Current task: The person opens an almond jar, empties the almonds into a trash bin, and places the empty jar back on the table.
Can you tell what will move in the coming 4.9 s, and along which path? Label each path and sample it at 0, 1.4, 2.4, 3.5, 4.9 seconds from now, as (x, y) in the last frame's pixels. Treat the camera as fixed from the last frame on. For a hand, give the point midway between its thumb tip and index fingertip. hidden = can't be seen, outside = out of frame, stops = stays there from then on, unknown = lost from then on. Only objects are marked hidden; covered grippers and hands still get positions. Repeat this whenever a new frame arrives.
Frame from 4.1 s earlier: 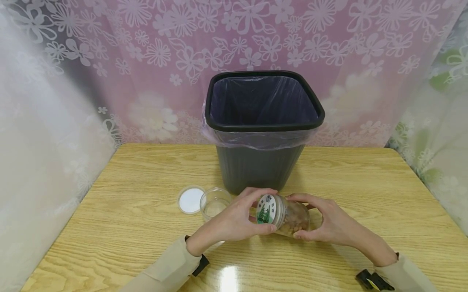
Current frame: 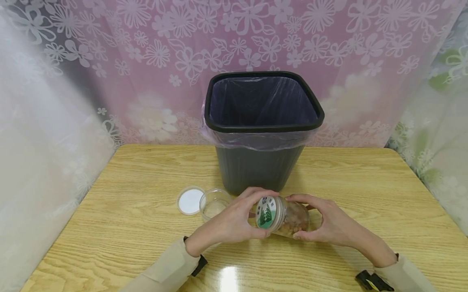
clear plastic jar: (291, 217) (291, 218) (291, 217) (291, 216) (322, 202)
almonds: (294, 221) (294, 221) (294, 221) (294, 221) (322, 207)
right hand: (294, 216) (294, 216) (295, 216) (296, 215) (329, 201)

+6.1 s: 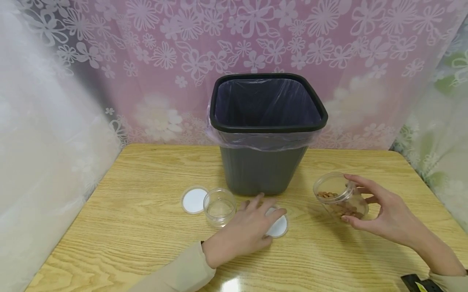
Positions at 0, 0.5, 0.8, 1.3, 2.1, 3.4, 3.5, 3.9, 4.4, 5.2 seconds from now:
clear plastic jar: (341, 198) (342, 197) (348, 191) (363, 178) (373, 148) (354, 86) (350, 85) (338, 79) (332, 77) (329, 76)
almonds: (339, 204) (340, 202) (345, 195) (361, 179) (369, 152) (351, 94) (348, 93) (337, 90) (328, 87) (318, 92)
left hand: (283, 223) (288, 223) (286, 216) (260, 194) (244, 161) (261, 141) unknown
right hand: (350, 197) (352, 197) (360, 193) (379, 181) (389, 154) (358, 93) (351, 94) (344, 94) (336, 91) (331, 91)

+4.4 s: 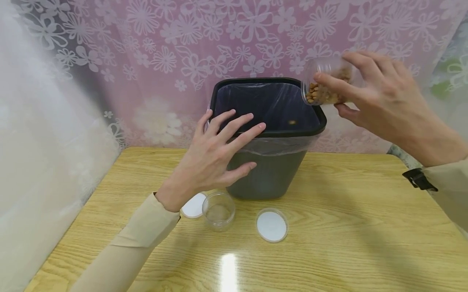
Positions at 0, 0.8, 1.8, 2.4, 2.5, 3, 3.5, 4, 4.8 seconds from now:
clear plastic jar: (331, 81) (328, 80) (323, 78) (323, 77) (321, 77) (319, 78) (318, 79) (313, 79) (305, 83)
almonds: (327, 91) (317, 96) (322, 88) (320, 90) (321, 89) (307, 97) hidden hidden hidden
right hand: (334, 95) (329, 95) (324, 92) (320, 91) (319, 92) (317, 93) (320, 97) (316, 97) (310, 96)

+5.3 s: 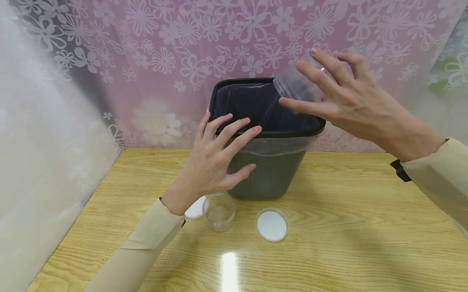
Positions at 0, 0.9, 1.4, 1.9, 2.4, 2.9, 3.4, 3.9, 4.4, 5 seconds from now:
clear plastic jar: (303, 83) (306, 80) (314, 82) (322, 84) (330, 89) (342, 96) (352, 106) (364, 121) (364, 139) (358, 154)
right hand: (310, 95) (311, 96) (316, 97) (325, 95) (336, 101) (352, 109) (368, 119) (379, 133) (377, 150) (371, 164)

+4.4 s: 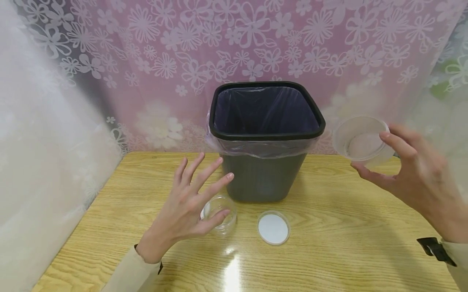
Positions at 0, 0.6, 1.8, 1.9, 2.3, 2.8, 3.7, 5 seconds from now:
clear plastic jar: (363, 141) (357, 156) (340, 182) (338, 184) (332, 192) (327, 203) (313, 212) (310, 217)
left hand: (236, 193) (237, 201) (238, 216) (238, 217) (238, 220) (237, 223) (222, 213) (209, 209)
right hand: (376, 153) (370, 166) (352, 189) (351, 191) (344, 196) (338, 205) (323, 214) (313, 217)

